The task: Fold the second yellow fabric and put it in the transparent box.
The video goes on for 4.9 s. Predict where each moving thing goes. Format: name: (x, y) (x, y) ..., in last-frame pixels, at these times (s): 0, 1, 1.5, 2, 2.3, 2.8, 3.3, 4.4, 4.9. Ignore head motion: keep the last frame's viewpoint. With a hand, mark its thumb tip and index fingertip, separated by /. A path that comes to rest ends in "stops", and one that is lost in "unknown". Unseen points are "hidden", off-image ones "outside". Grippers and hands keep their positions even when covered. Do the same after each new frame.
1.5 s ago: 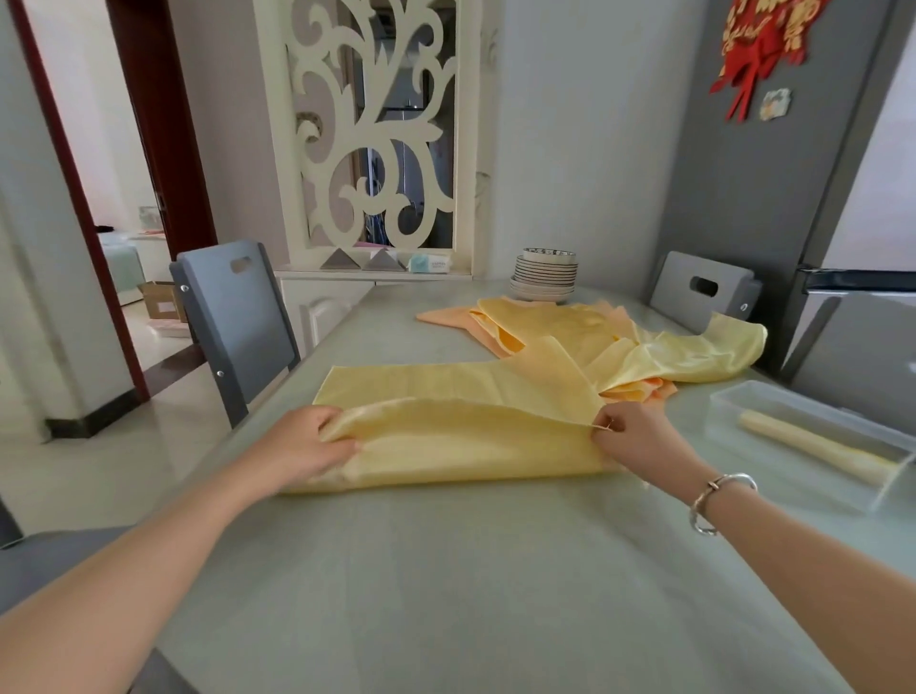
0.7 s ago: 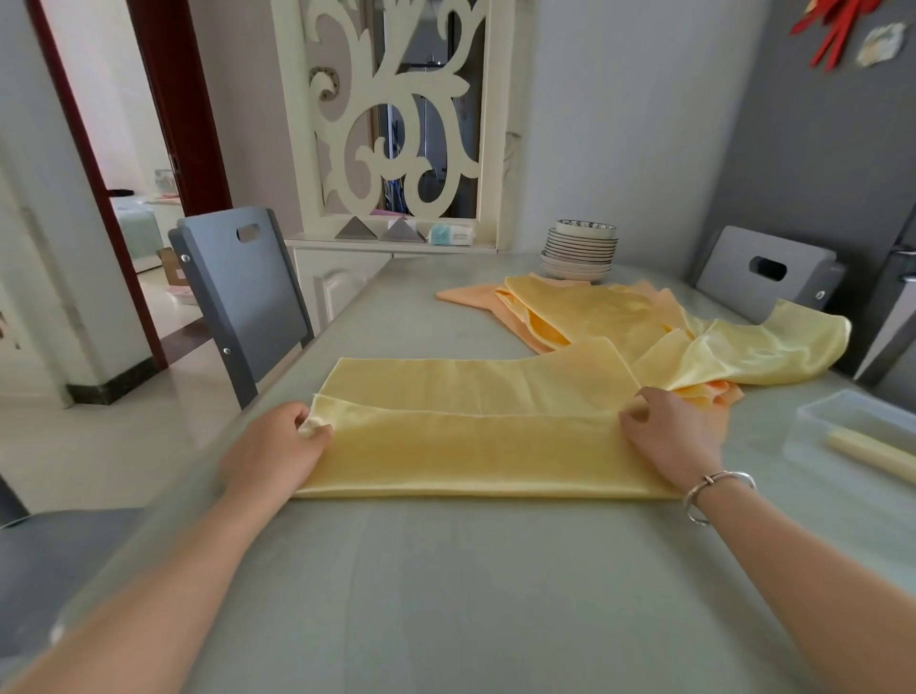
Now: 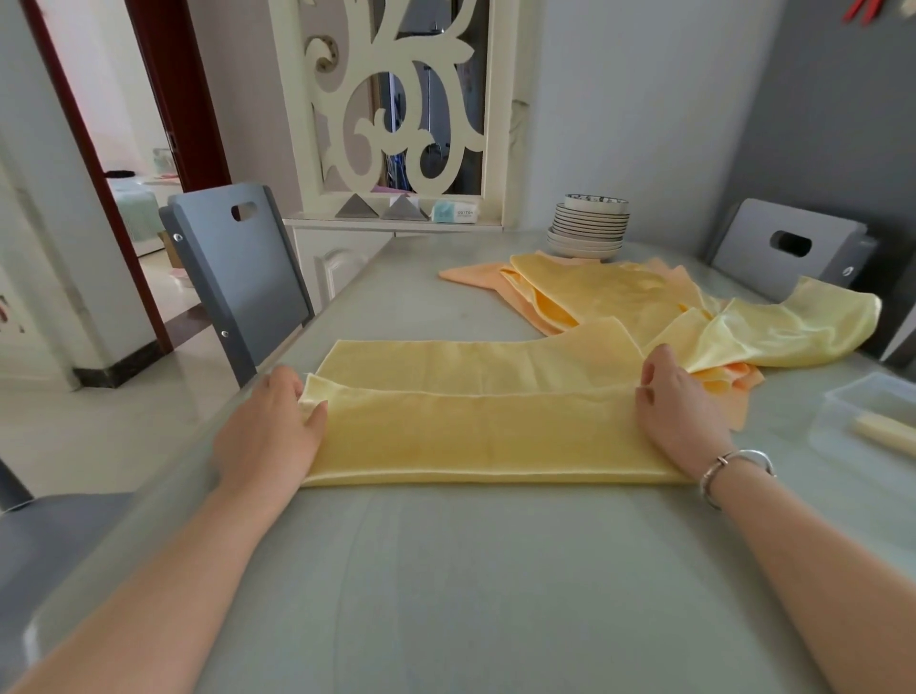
yellow satin fabric: (479, 412) (491, 408) (462, 414) (469, 411) (457, 424) (495, 434) stops
left hand: (316, 396)/(296, 392) (502, 425)/(475, 386) (425, 394)/(415, 366) (415, 381)/(398, 341) (403, 377)/(420, 305) (353, 417)/(399, 396) (338, 453)/(394, 437) (489, 470)/(493, 465) (483, 481)/(481, 488)
right hand: (651, 387)/(649, 379) (641, 397)/(621, 378) (502, 361)/(481, 337) (505, 344)/(507, 340) (513, 411)/(512, 400) (668, 445)/(649, 421) (684, 454)/(669, 447) (711, 456)/(676, 456) (671, 427)/(718, 439)

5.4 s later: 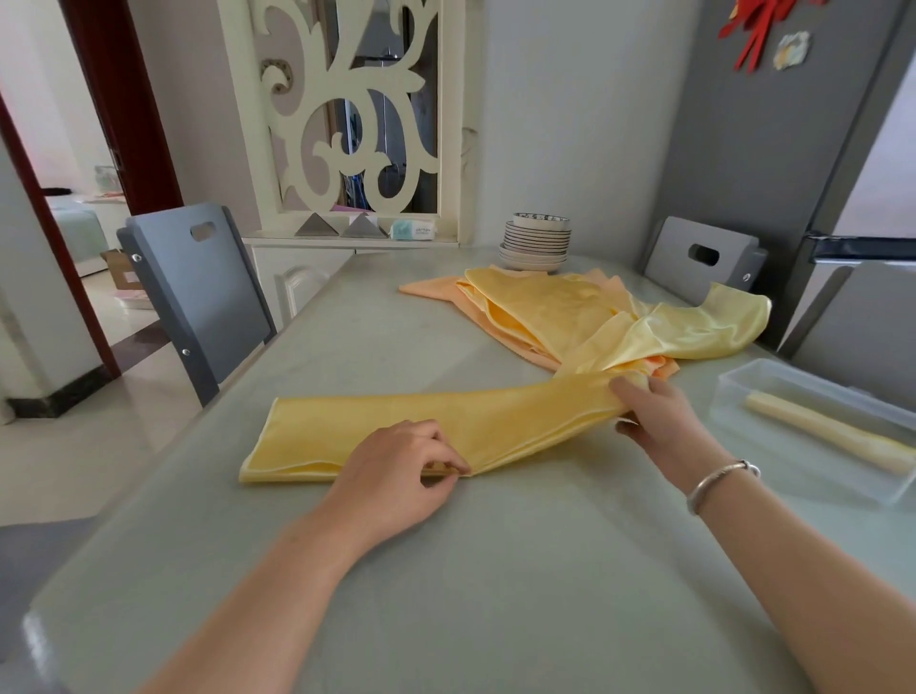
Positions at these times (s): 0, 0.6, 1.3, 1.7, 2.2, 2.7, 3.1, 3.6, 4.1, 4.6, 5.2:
yellow satin fabric: (458, 426) (402, 422) (377, 437) (441, 425) (479, 430) (480, 427) (478, 422) stops
left hand: (459, 469)/(473, 466) (279, 404)/(309, 408) (274, 429)/(279, 406) (337, 402)/(327, 371) (458, 454)/(461, 449) (478, 479)/(466, 467) (444, 470)/(440, 470) (439, 457)/(431, 443) (456, 468)/(454, 457) (438, 438)/(436, 446) (441, 443)/(444, 444)
right hand: (609, 382)/(602, 380) (383, 311)/(377, 309) (437, 399)/(446, 390) (504, 387)/(512, 393) (538, 447)/(560, 444) (553, 470)/(533, 461) (542, 448)/(542, 448) (534, 445)/(539, 432) (546, 466)/(523, 448) (543, 435)/(537, 435) (537, 438)/(525, 435)

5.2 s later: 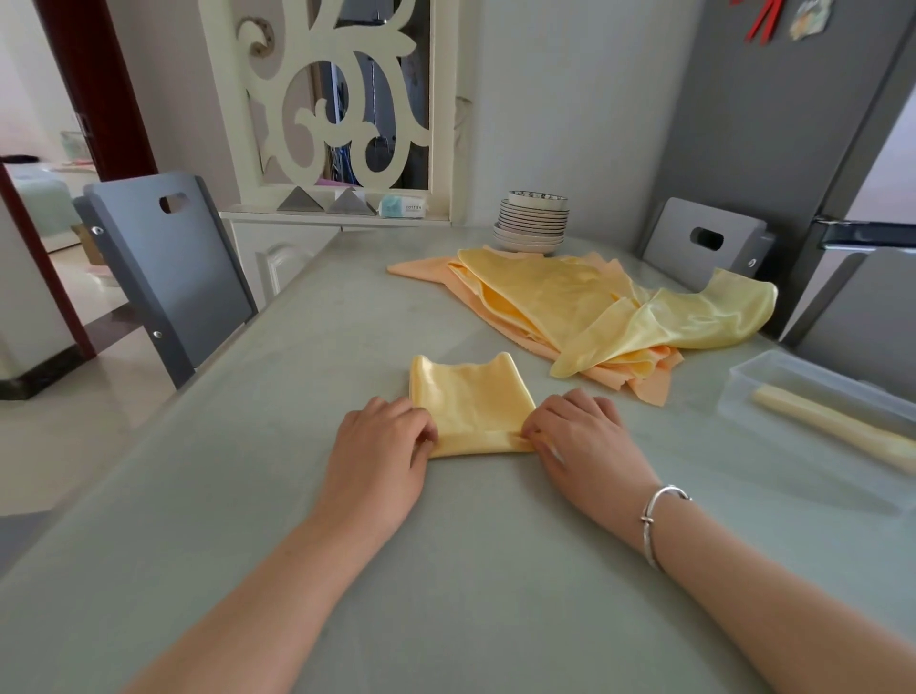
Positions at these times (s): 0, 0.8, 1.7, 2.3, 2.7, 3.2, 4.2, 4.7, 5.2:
yellow satin fabric: (472, 411) (471, 417) (479, 425) (477, 422) (478, 430) (474, 433) (482, 446) (480, 442) (511, 424)
left hand: (431, 442)/(435, 444) (424, 435)/(409, 430) (429, 431)/(422, 439) (428, 437)/(438, 434) (420, 429)/(421, 430) (420, 423)/(402, 420) (425, 432)/(407, 434) (437, 456)/(445, 449) (431, 453)/(455, 438)
right hand: (536, 436)/(523, 433) (535, 423)/(537, 415) (540, 426)/(542, 423) (534, 434)/(523, 431) (537, 430)/(533, 422) (525, 422)/(536, 414) (533, 426)/(543, 424) (532, 445)/(523, 442) (579, 444)/(565, 437)

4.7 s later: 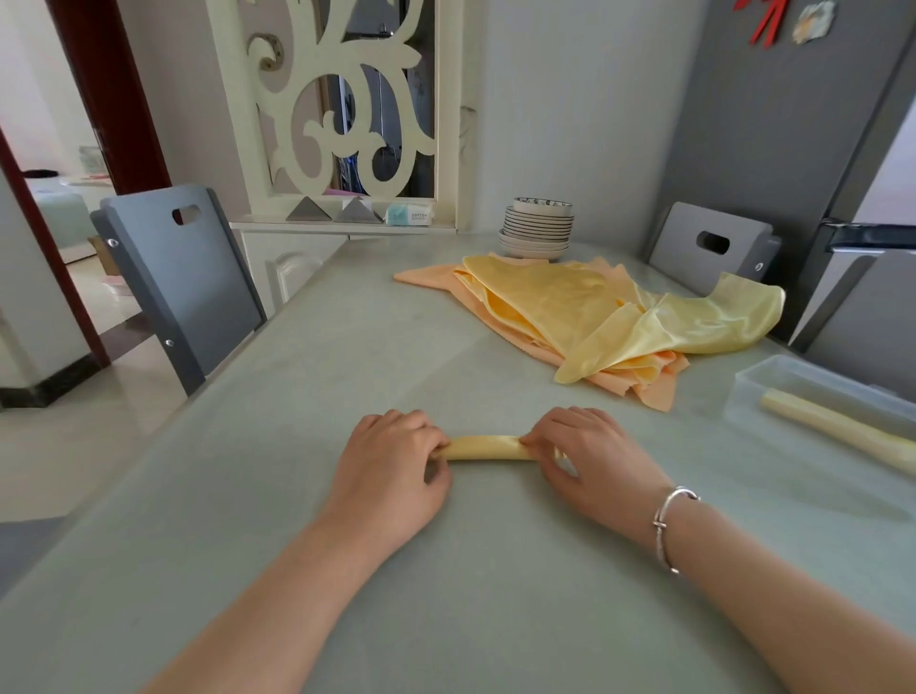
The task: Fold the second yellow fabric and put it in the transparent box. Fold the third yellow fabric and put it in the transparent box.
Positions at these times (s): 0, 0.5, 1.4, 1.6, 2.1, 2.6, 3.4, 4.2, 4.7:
yellow satin fabric: (484, 448) (512, 430) (836, 429) (836, 439) (828, 440) (831, 441) (839, 445) stops
pale yellow satin fabric: (683, 325) (683, 325) (683, 325) (683, 325) (683, 325) (683, 325) (691, 324) (676, 335) (630, 394)
left hand: (441, 462)/(449, 456) (436, 459)/(459, 445) (848, 406)/(765, 422) (863, 411)/(747, 416) (855, 399)/(767, 426) (852, 373)/(790, 403) (429, 369)/(428, 384) (413, 378)/(425, 381) (457, 425)/(522, 395)
right hand: (535, 451)/(526, 448) (583, 450)/(568, 443) (912, 438)/(878, 444) (898, 455)/(899, 454) (884, 458)/(869, 459) (904, 452)/(888, 457) (574, 355)/(573, 323) (568, 384)/(573, 359) (566, 457)/(529, 459)

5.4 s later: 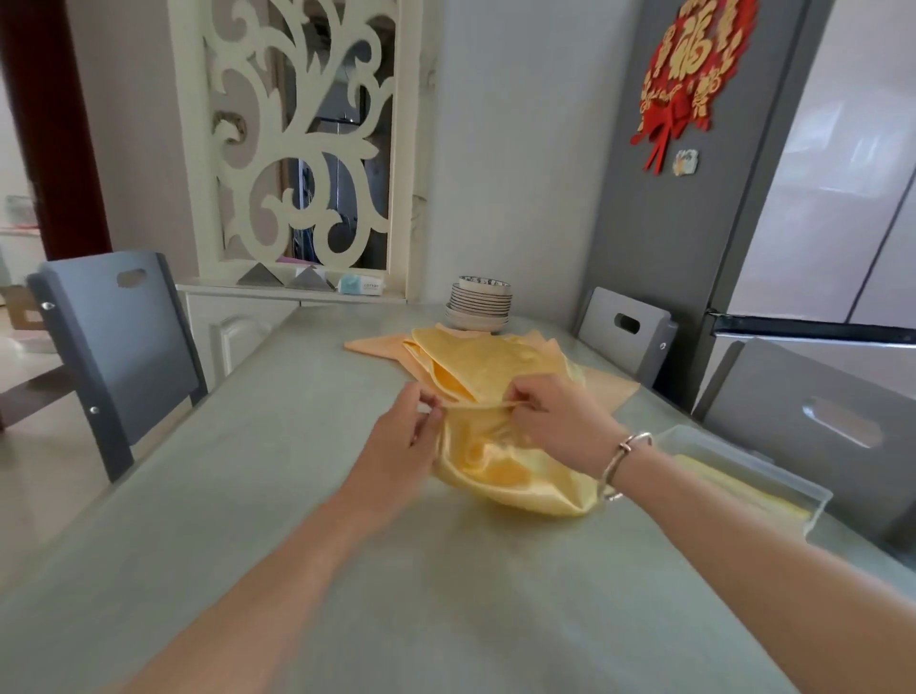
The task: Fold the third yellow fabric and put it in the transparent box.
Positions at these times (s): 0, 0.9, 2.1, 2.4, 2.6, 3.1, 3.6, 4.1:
pale yellow satin fabric: (508, 465) (413, 533) (421, 489) (418, 491) (412, 493) (405, 467) stops
left hand: (441, 404)/(444, 415) (273, 462)/(287, 464) (227, 542)/(276, 542) (263, 534)/(248, 530) (257, 520)/(246, 517) (256, 481)/(244, 485) (326, 464)/(320, 435) (371, 499)/(351, 457)
right hand: (522, 410)/(511, 423) (549, 454)/(537, 465) (557, 532)/(537, 519) (585, 513)/(601, 525) (565, 498)/(566, 499) (547, 457)/(551, 468) (516, 446)/(526, 428) (463, 489)/(475, 455)

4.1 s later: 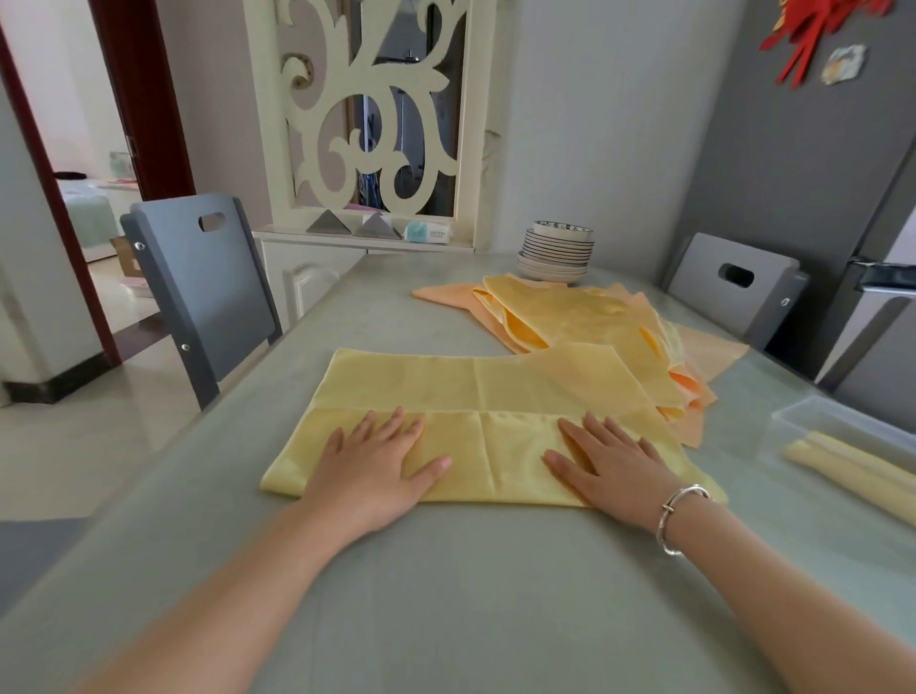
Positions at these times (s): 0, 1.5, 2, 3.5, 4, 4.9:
pale yellow satin fabric: (484, 426) (477, 445) (490, 453) (491, 456) (452, 450) (393, 452)
left hand: (447, 455)/(425, 409) (354, 418)/(393, 389) (308, 463)/(366, 421) (465, 510)/(491, 497) (326, 404)/(355, 401) (301, 413)/(311, 388)
right hand: (548, 453)/(559, 416) (606, 472)/(586, 450) (665, 466)/(652, 455) (674, 472)/(691, 490) (513, 340)/(523, 331) (456, 408)/(447, 400)

